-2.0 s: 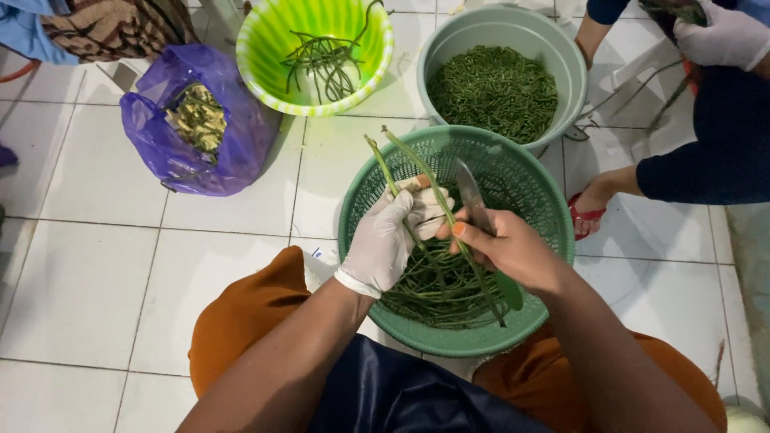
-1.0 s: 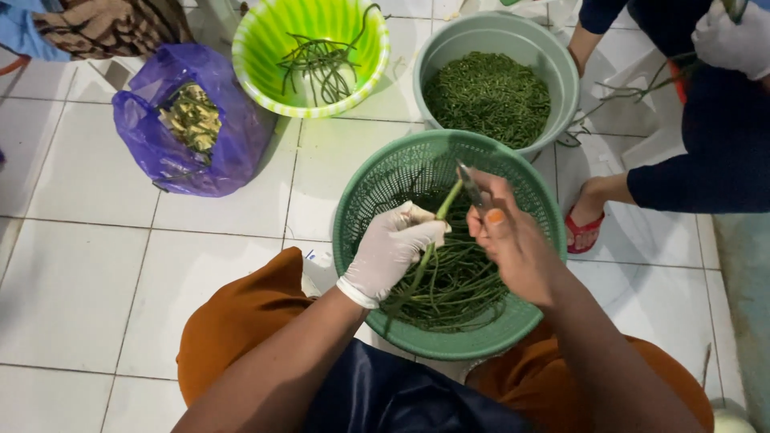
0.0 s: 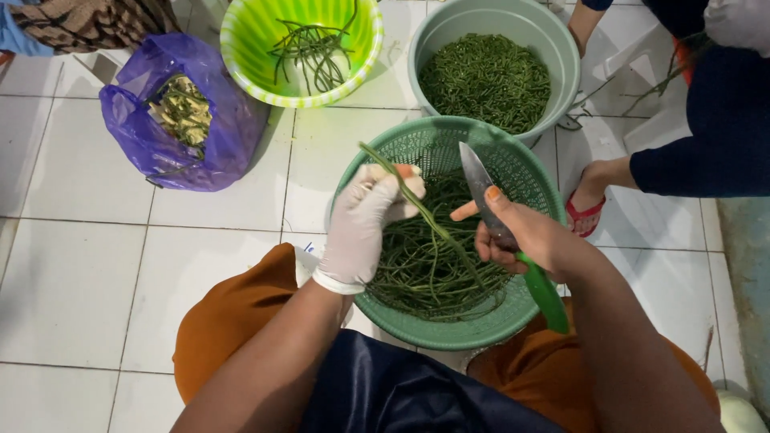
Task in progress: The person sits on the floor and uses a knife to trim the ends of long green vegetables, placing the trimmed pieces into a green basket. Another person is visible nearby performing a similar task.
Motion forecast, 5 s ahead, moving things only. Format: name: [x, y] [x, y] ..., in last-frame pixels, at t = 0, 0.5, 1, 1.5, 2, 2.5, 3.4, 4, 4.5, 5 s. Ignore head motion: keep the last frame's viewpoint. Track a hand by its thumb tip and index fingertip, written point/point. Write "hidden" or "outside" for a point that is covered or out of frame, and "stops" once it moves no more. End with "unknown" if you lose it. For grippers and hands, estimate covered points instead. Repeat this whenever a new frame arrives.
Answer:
green-handled knife: [507, 237] [517, 230] [504, 218] [503, 211] [513, 202] [526, 210] [524, 217] [561, 217] [579, 218] [594, 220]
single long green bean: [427, 214] [378, 156] [382, 153] [387, 161] [398, 166] [400, 177] [351, 176] hidden hidden hidden
left hand: [406, 173]/[408, 170] [326, 132]/[331, 127] [330, 135]/[337, 127] [342, 144]/[346, 137] [338, 154]/[345, 144] [334, 160]/[338, 150] [340, 165]/[346, 158] [405, 201]/[412, 197] [456, 224]/[463, 215] [447, 219]/[459, 216]
right hand: [492, 184]/[456, 217] [528, 164]/[474, 179] [523, 161]/[473, 169] [517, 157]/[478, 177] [538, 156]/[494, 184] [573, 159]/[504, 181] [511, 217]/[520, 223] [551, 215]/[558, 220] [567, 213]/[571, 219] [578, 216]/[581, 228]

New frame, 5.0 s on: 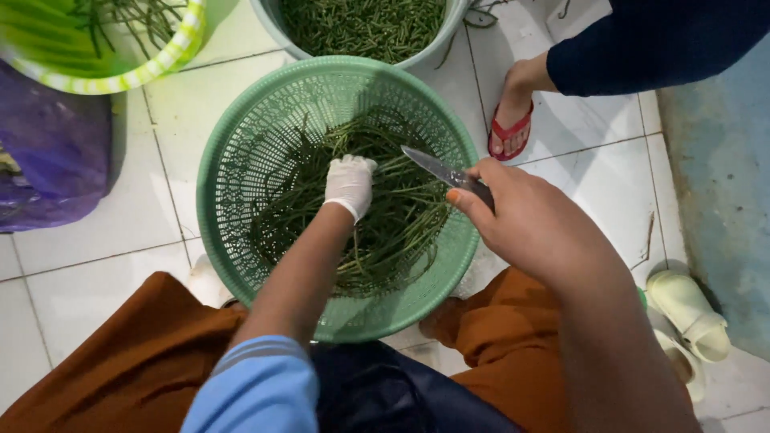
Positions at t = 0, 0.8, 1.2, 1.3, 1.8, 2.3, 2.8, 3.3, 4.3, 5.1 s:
green-handled knife: [476, 190] [369, 232] [301, 239] [293, 243] [323, 236] [352, 229] [363, 201] [348, 252] [327, 230] [306, 244]
bunch of long green beans: [356, 159] [271, 213] [268, 233] [258, 229] [261, 232] [229, 235] [284, 228] [291, 245] [307, 256] [292, 255]
left hand: [358, 182]/[372, 174] [296, 252]/[299, 230] [299, 262]/[304, 243] [291, 256]/[293, 228] [271, 254]/[300, 242] [236, 245]/[272, 261] [284, 244]/[304, 243] [279, 273]/[296, 258] [292, 279]/[292, 283] [294, 275]/[296, 258]
right hand: [453, 193]/[467, 199] [308, 232]/[309, 187] [239, 241]/[264, 269] [230, 251]/[254, 268] [261, 250]/[282, 243] [356, 218]/[302, 146] [371, 172]/[332, 175] [290, 239]/[295, 181] [323, 215]/[305, 215] [287, 235]/[306, 250]

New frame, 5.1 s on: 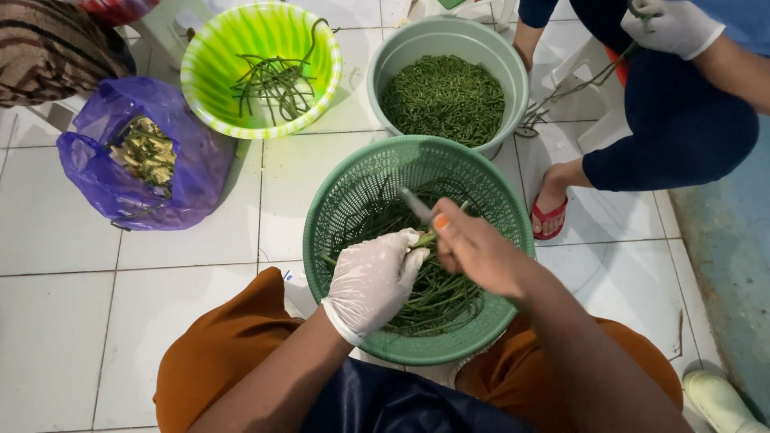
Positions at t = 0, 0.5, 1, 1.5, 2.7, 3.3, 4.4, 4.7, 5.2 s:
green-handled knife: [440, 230] [466, 230] [496, 224] [493, 229] [472, 228] [483, 203] [374, 337] [430, 228] [436, 198]
bunch of long green beans: [423, 239] [425, 236] [421, 234] [427, 234] [427, 232] [440, 199] [367, 238] [390, 213] [416, 226]
left hand: [422, 254]/[417, 248] [417, 248]/[415, 258] [408, 248]/[418, 246] [413, 234]/[428, 230] [410, 237]/[423, 255] [400, 216]/[404, 204] [373, 215]/[392, 207] [384, 225]/[394, 213] [413, 245]/[417, 235]
right hand: [440, 215]/[429, 241] [463, 202]/[447, 225] [490, 179]/[473, 184] [497, 177]/[462, 253] [459, 171]/[442, 227] [449, 185]/[438, 192] [376, 342]/[352, 335] [440, 224]/[409, 205] [443, 197]/[426, 208]

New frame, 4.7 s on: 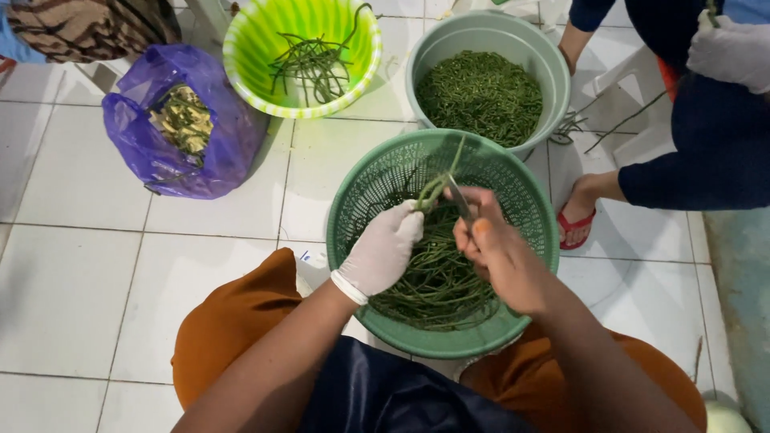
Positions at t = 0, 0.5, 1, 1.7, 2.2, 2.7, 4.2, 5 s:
green-handled knife: [470, 223] [476, 194] [548, 209] [488, 222] [500, 239] [541, 217] [513, 236] [467, 253]
bunch of long green beans: [425, 204] [451, 221] [404, 201] [429, 212] [425, 199] [431, 206] [391, 186] [326, 180]
left hand: [417, 216]/[428, 205] [445, 239]/[448, 229] [410, 193]/[424, 199] [438, 211]/[441, 216] [433, 201]/[443, 217] [452, 219]/[450, 217] [402, 174]/[416, 187] [295, 142]/[313, 148]
right hand: [483, 220]/[450, 198] [484, 194]/[464, 204] [572, 158]/[507, 168] [502, 189]/[464, 203] [519, 179]/[469, 226] [585, 159]/[497, 170] [506, 172]/[465, 207] [468, 171]/[432, 257]

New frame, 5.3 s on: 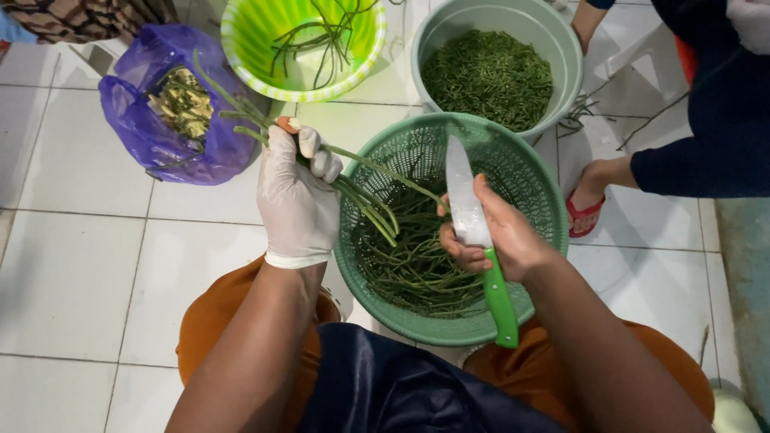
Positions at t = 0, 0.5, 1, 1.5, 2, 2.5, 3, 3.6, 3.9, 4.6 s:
green-handled knife: [478, 241] [494, 230] [498, 219] [452, 217] [471, 220] [476, 219] [495, 210] [471, 211] [492, 211] [478, 238]
bunch of long green beans: [315, 162] [291, 160] [295, 155] [347, 163] [358, 166] [368, 160] [380, 172] [418, 191] [412, 186] [429, 180]
left hand: [276, 121]/[292, 126] [242, 118]/[260, 121] [250, 114]/[264, 114] [309, 123]/[331, 114] [333, 127]/[348, 114] [358, 135]/[364, 126] [380, 144]/[388, 131] [425, 172]/[424, 154] [411, 164]/[414, 146] [424, 179]/[426, 130]
right hand: [483, 174]/[435, 206] [504, 170]/[461, 201] [499, 166]/[470, 198] [424, 207]/[416, 192] [441, 223]/[425, 209] [437, 210]/[439, 231] [456, 196]/[455, 209] [444, 206]/[442, 213] [450, 196]/[462, 169] [446, 213]/[430, 222]

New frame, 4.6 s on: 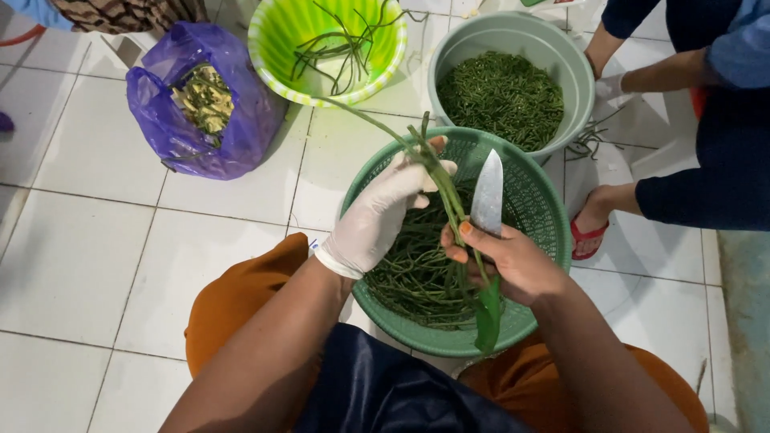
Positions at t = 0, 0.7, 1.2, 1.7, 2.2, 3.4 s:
green-handled knife: [486, 247] [475, 256] [504, 245] [512, 238] [534, 245] [550, 217]
bunch of long green beans: [443, 186] [434, 214] [413, 191] [419, 207] [401, 207] hidden
left hand: [441, 183]/[443, 138] [444, 206]/[444, 187] [419, 177]/[419, 171] [434, 207]/[437, 202] [406, 205]/[407, 194] [405, 175]/[412, 171]
right hand: [457, 220]/[440, 228] [442, 236]/[435, 263] [487, 225]/[463, 222] [504, 202]/[473, 212] [523, 204]/[493, 203] [538, 217]/[535, 214]

